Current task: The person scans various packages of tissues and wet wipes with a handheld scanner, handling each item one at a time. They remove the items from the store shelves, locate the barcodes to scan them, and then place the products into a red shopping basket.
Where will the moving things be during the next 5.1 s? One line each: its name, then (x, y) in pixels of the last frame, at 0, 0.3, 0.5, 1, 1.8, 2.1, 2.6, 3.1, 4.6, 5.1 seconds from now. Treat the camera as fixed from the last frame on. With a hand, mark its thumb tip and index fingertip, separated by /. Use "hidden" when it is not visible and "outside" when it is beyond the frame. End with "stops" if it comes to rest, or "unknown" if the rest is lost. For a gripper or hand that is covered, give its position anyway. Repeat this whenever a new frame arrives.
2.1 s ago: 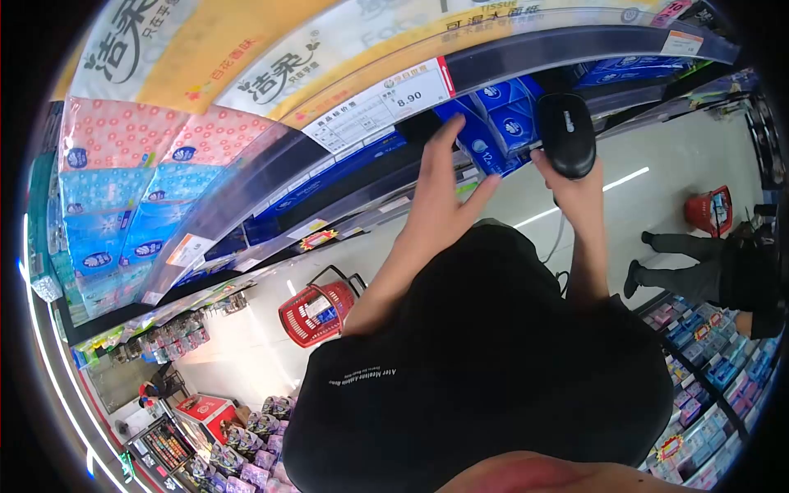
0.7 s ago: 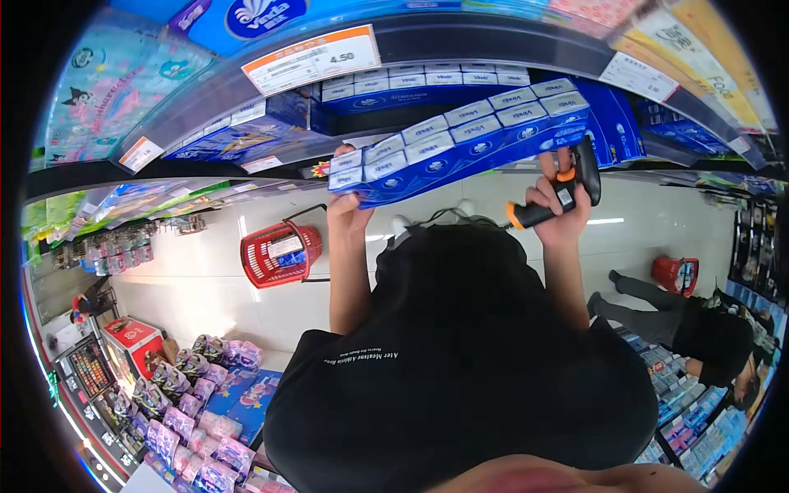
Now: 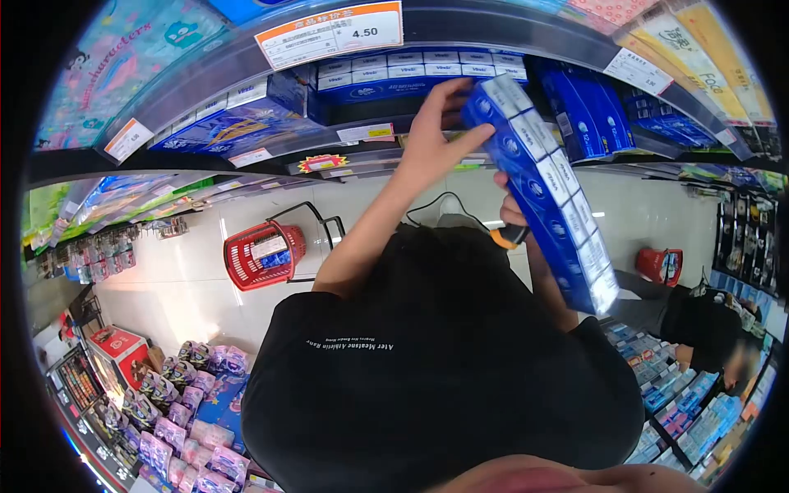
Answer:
black handheld barcode scanner: (514, 230) (573, 161) (555, 159) (587, 163) (560, 129) (562, 124) (557, 103) (566, 106) (548, 111) (628, 176)
long blue Vinda tissue multipack: (542, 187) (535, 176) (482, 149) (485, 107) (440, 119) (440, 112) (432, 94) (433, 110) (408, 104) (363, 98)
left hand: (491, 133)/(470, 87) (505, 250)/(504, 166) (466, 246)/(461, 149) (409, 141)/(428, 96) (393, 130)/(408, 104) (392, 124)/(398, 84) (398, 113)/(388, 77) (389, 125)/(393, 84) (428, 111)/(398, 75) (565, 162)/(556, 161)
right hand: (557, 170)/(509, 158) (561, 156)/(526, 141) (524, 148)/(518, 131) (570, 156)/(572, 123) (522, 142)/(540, 112) (528, 134)/(539, 130) (524, 109)/(532, 110) (529, 108)/(534, 106) (523, 131)/(524, 129) (608, 174)/(607, 166)

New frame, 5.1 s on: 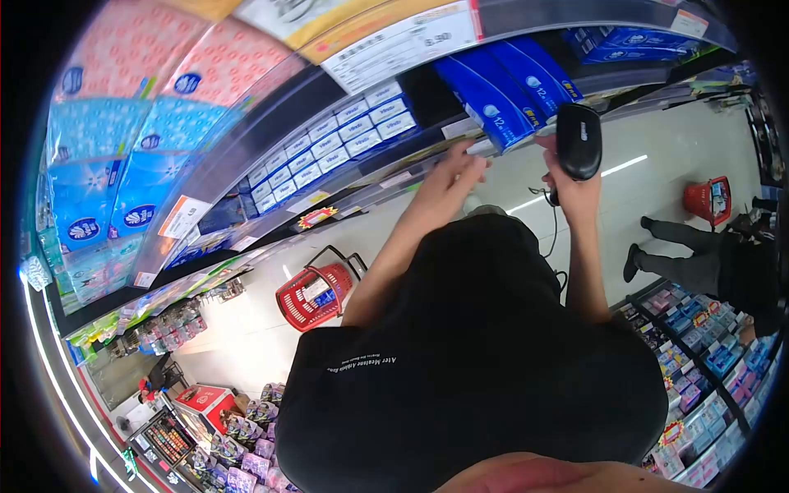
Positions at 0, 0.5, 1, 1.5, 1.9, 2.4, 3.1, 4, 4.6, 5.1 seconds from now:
black handheld barcode scanner: (578, 142) (580, 156) (577, 196) (446, 105) (438, 94) (436, 96) (587, 100) (631, 237) (560, 196) (415, 116)
long blue Vinda tissue multipack: (485, 99) (503, 111) (445, 152) (323, 147) (300, 151) (300, 148) (297, 124) stops
long blue Vinda tissue multipack: (538, 79) (538, 79) (538, 79) (538, 79) (538, 79) (538, 79) (538, 79) (557, 123) (428, 120) (360, 105)
left hand: (479, 164)/(482, 160) (524, 156)/(521, 140) (474, 210)/(445, 169) (319, 185)/(305, 172) (289, 201)/(257, 190) (325, 211)/(285, 196) (333, 190)/(275, 178) (426, 223)/(412, 183) (282, 247)/(223, 222) (281, 225)/(235, 222)
right hand: (548, 151)/(546, 140) (547, 175)/(552, 148) (528, 218)/(544, 184) (410, 125)/(420, 92) (402, 101)/(413, 90) (396, 119)/(409, 108) (551, 112)/(560, 103) (602, 228)/(629, 203) (501, 201)/(537, 162) (384, 144)/(401, 133)

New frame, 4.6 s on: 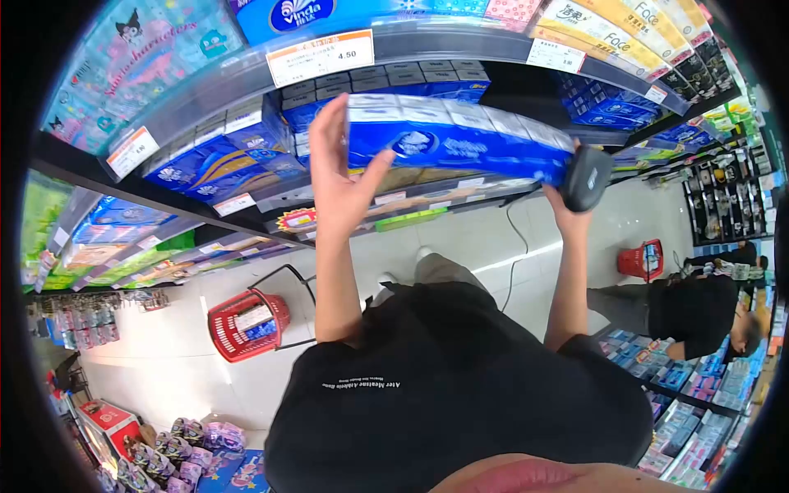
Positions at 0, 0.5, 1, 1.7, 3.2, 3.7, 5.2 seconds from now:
black handheld barcode scanner: (586, 179) (501, 109) (512, 168) (387, 288) (433, 357) (433, 360) (315, 316)
long blue Vinda tissue multipack: (459, 138) (383, 120) (390, 121) stops
left hand: (393, 152)/(343, 98) (352, 156)/(330, 117) (369, 175)/(348, 142) (349, 313)/(351, 321) (448, 363)/(422, 338) (448, 368)/(428, 341) (341, 293)/(329, 287)
right hand: (544, 183)/(570, 158) (469, 122)/(482, 120) (486, 186)/(491, 178) (399, 312)/(391, 277) (536, 449)/(563, 444) (645, 309)/(656, 294) (320, 334)/(330, 320)

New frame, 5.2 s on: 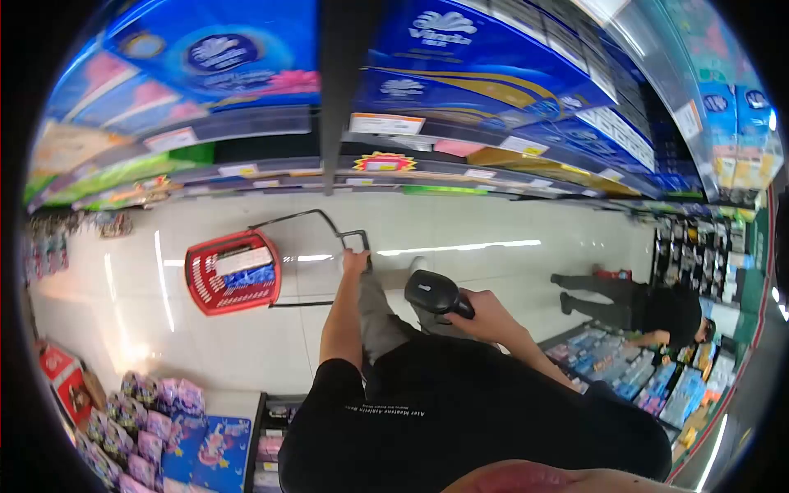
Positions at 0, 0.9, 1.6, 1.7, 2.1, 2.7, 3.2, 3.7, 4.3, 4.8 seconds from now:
black handheld barcode scanner: (435, 293) (523, 320) (567, 275) (571, 273) (563, 265) (577, 232) (573, 237) (563, 246) (550, 241) (543, 245)
red shopping basket: (234, 272) (248, 280) (305, 285) (310, 286) (303, 287) stops
pink tissue pack: (457, 147) (457, 147) (457, 147) (457, 147) (457, 147) (467, 152) (460, 148) (451, 148) (444, 146) (439, 148)
left hand: (369, 254)/(355, 245) (368, 309)/(352, 310) (423, 304)/(413, 303) (432, 285)/(424, 282) (490, 167)/(469, 150) (497, 128)/(474, 110) (488, 129)/(473, 121) (491, 153)/(453, 147) (484, 163)/(446, 157) (480, 174)/(445, 167)
right hand: (448, 317)/(453, 301) (535, 334)/(533, 318) (570, 293)/(571, 274) (575, 291)/(575, 272) (569, 283)/(569, 265) (587, 247)/(584, 227) (583, 250)/(581, 234) (573, 262)/(570, 243) (558, 258)/(556, 236) (552, 262)/(550, 238)

